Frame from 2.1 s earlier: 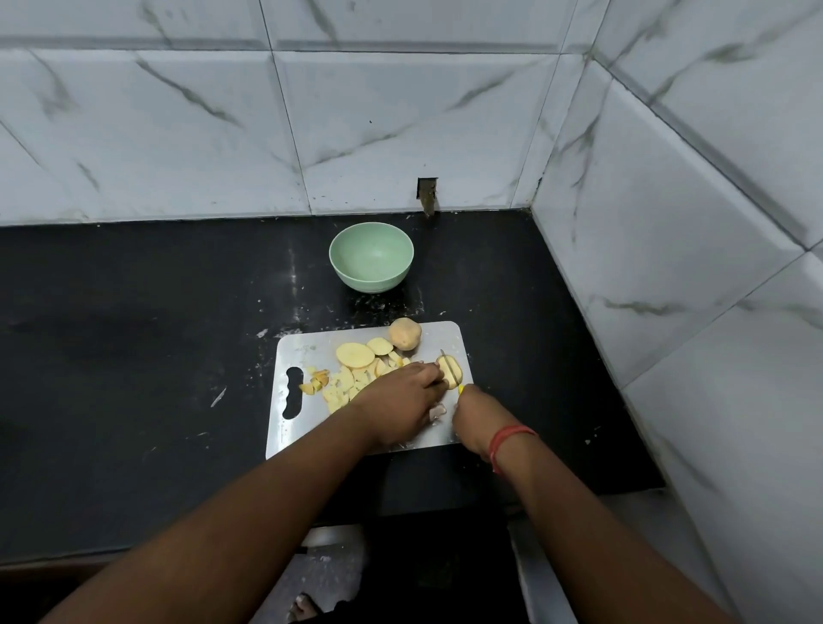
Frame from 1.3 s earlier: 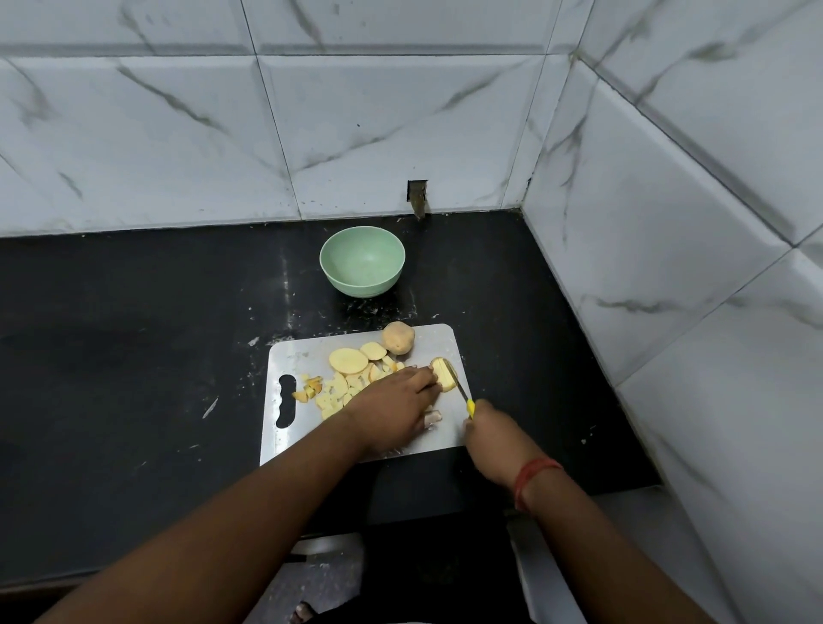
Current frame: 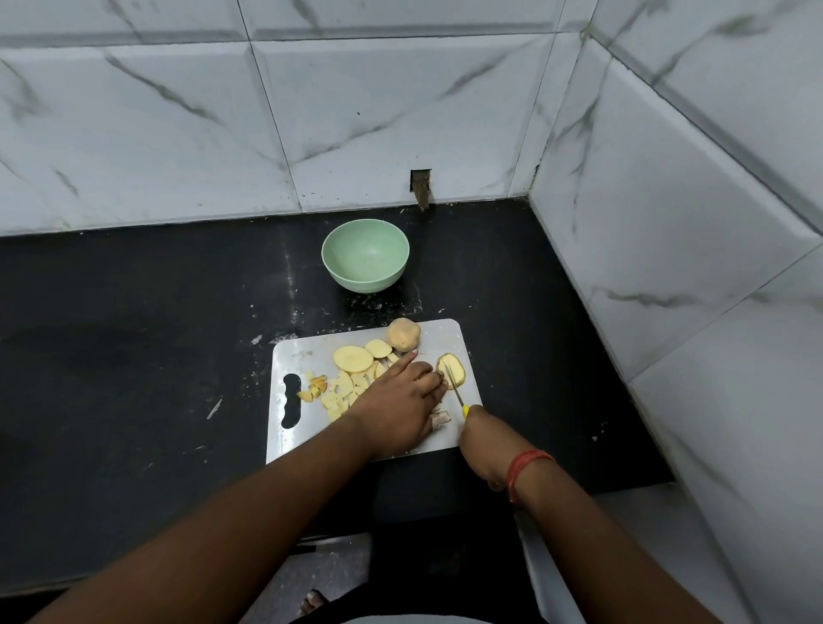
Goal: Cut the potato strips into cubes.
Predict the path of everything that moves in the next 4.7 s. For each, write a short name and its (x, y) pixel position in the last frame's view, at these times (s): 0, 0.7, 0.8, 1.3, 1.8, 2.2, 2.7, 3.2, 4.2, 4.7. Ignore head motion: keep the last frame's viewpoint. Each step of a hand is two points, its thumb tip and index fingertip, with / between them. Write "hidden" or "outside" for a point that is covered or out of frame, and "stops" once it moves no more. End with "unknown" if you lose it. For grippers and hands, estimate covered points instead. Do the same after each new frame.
yellow-handled knife: (460, 401) (482, 417) (484, 412) (475, 406) (477, 426) (462, 405) (472, 413) (457, 402) (456, 403) (499, 395)
right hand: (469, 440)/(470, 450) (494, 446)/(495, 446) (496, 440)/(497, 438) (486, 434)/(486, 429) (486, 456)/(488, 443) (476, 437)/(474, 428) (484, 438)/(485, 428) (470, 433)/(470, 422) (472, 433)/(469, 423) (495, 416)/(502, 427)

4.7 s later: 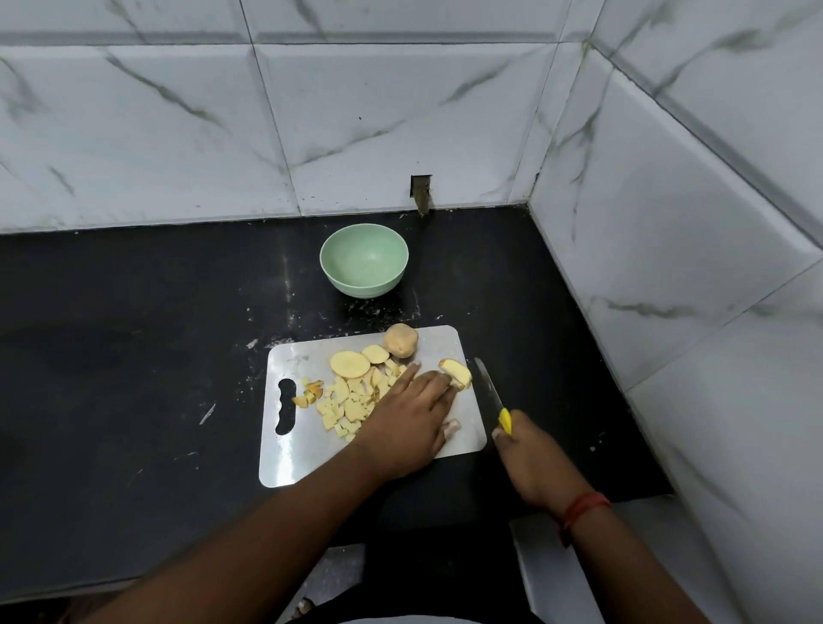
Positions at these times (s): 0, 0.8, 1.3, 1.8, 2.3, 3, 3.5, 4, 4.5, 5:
yellow-handled knife: (498, 404) (490, 401) (479, 398) (479, 403) (488, 424) (481, 425) (466, 413) (503, 403) (509, 403) (480, 397)
left hand: (454, 422)/(450, 386) (462, 401)/(450, 356) (460, 399)/(450, 356) (457, 407)/(450, 370) (453, 405)/(448, 375) (444, 407)/(440, 377) (442, 415)/(431, 381) (468, 412)/(466, 374) (461, 404)/(449, 378) (454, 399)/(444, 365)
right hand: (494, 426)/(500, 436) (495, 425)/(499, 429) (490, 419)/(491, 409) (489, 427)/(491, 424) (495, 452)/(498, 453) (489, 452)/(491, 451) (482, 447)/(482, 435) (499, 427)/(505, 435) (504, 425)/(509, 434) (487, 417)/(492, 412)

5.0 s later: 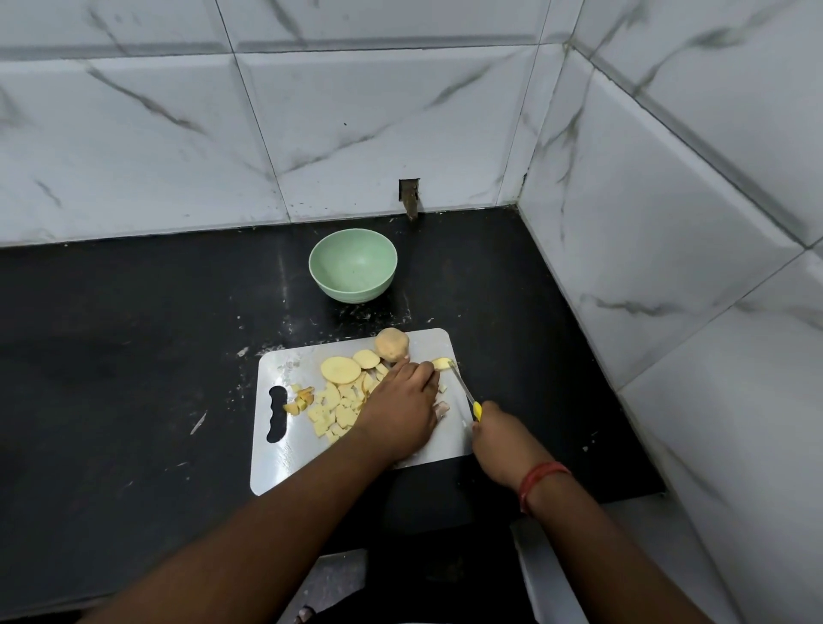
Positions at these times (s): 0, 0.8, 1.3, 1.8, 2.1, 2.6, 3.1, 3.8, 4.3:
yellow-handled knife: (471, 399) (463, 380) (466, 392) (466, 408) (456, 400) (465, 409) (446, 401) (493, 397) (494, 389)
left hand: (444, 402)/(434, 368) (434, 400)/(431, 377) (419, 393)/(428, 363) (431, 394)/(426, 374) (431, 396)/(428, 372) (429, 399)/(426, 368) (429, 399)/(421, 372) (460, 396)/(451, 362) (440, 375)/(438, 354)
right hand: (477, 420)/(483, 414) (476, 411)/(478, 396) (478, 418)/(477, 408) (476, 437)/(476, 428) (470, 425)/(471, 411) (475, 434)/(475, 428) (460, 436)/(463, 424) (485, 424)/(495, 434) (487, 409)/(490, 419)

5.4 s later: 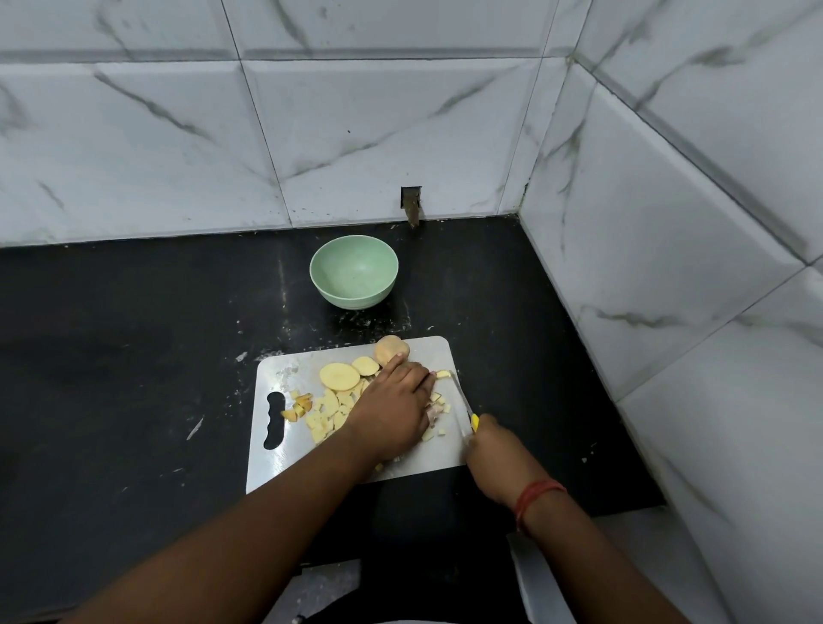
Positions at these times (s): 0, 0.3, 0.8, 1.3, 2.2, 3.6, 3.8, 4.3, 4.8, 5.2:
yellow-handled knife: (469, 410) (458, 408) (453, 404) (458, 410) (456, 420) (451, 358) (426, 371) (425, 357) (421, 370) (410, 378)
small potato end slice with skin: (366, 365) (366, 365) (366, 365) (366, 365) (366, 365) hidden hidden hidden (334, 364) (331, 362)
left hand: (434, 406)/(430, 373) (430, 407)/(425, 381) (432, 405)/(427, 374) (429, 408)/(424, 376) (430, 406)/(424, 371) (384, 373)/(384, 359) (371, 375)/(373, 359) (347, 371)/(346, 367) (327, 358)/(328, 339) (330, 345)/(326, 342)
right hand: (483, 439)/(483, 433) (471, 437)/(473, 422) (466, 436)/(470, 419) (471, 441)/(473, 431) (466, 452)/(468, 446) (455, 382)/(451, 382) (434, 393)/(430, 396) (429, 379)/(420, 371) (421, 388)/(413, 379) (413, 397)/(402, 388)

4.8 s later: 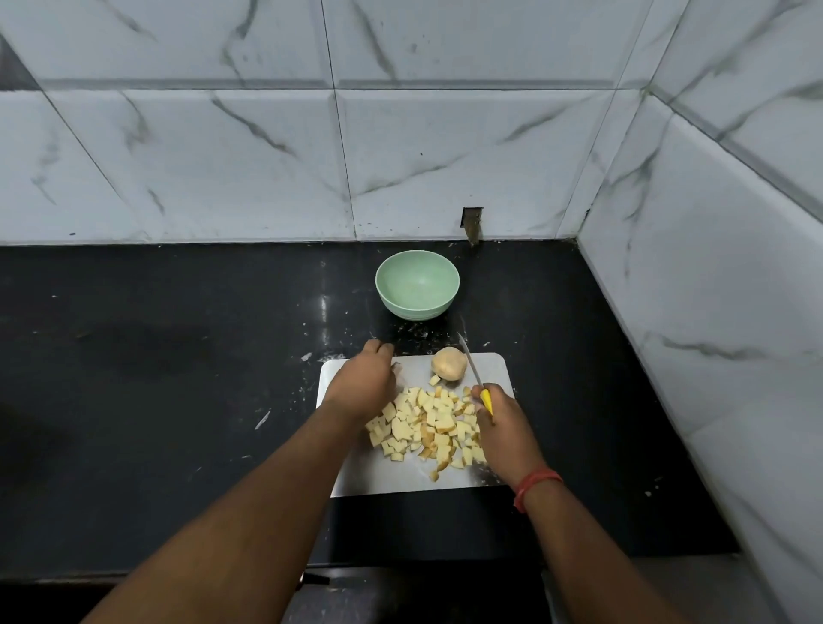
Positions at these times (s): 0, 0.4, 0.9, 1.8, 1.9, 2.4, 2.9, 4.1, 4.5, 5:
yellow-handled knife: (480, 383) (468, 390) (486, 371) (502, 369) (533, 365) (514, 378) (526, 379) (510, 424) (525, 447) (507, 413)
small potato end slice with skin: (393, 371) (395, 367) (424, 382) (447, 371) (461, 376) (496, 407) (494, 400) stops
left hand: (388, 364)/(388, 346) (396, 351)/(389, 349) (412, 365)/(422, 365) (435, 358)/(446, 357) (452, 363)/(460, 359) (486, 419)/(483, 408) (488, 424)/(492, 397) (493, 419)/(492, 389) (487, 422)/(489, 389) (488, 426)/(491, 392)
right hand: (479, 402)/(470, 392) (471, 409)/(459, 399) (484, 391)/(473, 380) (489, 383)/(480, 369) (518, 380)/(509, 368) (510, 398)/(500, 390) (517, 397)/(509, 393) (514, 456)/(517, 442) (538, 480)/(534, 473) (511, 443)/(513, 435)

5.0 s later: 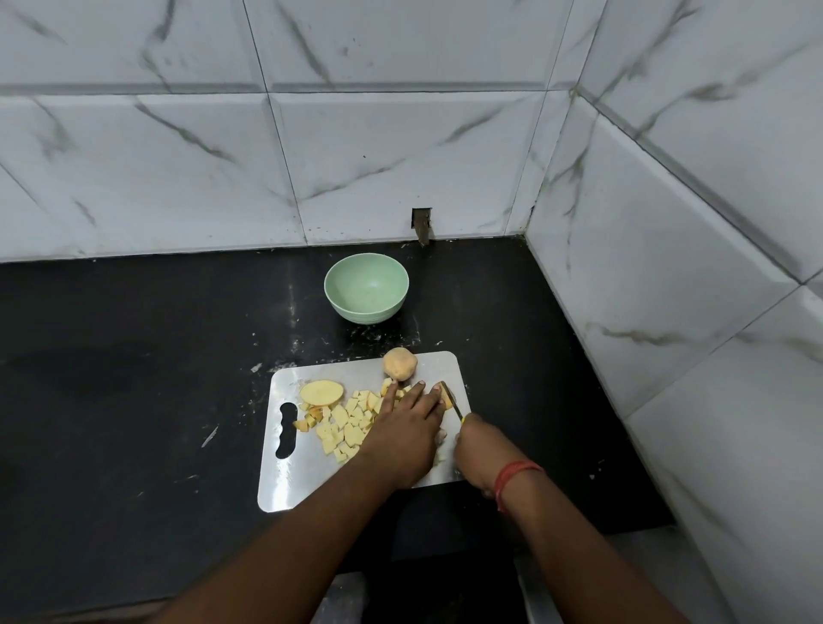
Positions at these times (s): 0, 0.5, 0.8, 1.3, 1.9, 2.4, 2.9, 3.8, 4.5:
yellow-handled knife: (458, 410) (455, 403) (453, 403) (465, 434) (457, 415) (452, 415) (475, 439) (469, 385) (462, 370)
right hand: (462, 440)/(465, 431) (462, 433)/(467, 422) (455, 435)/(463, 420) (480, 470)/(479, 455) (470, 443)/(471, 428) (462, 446)/(465, 432) (482, 465)/(481, 460) (470, 403)/(470, 405) (465, 394)/(453, 384)

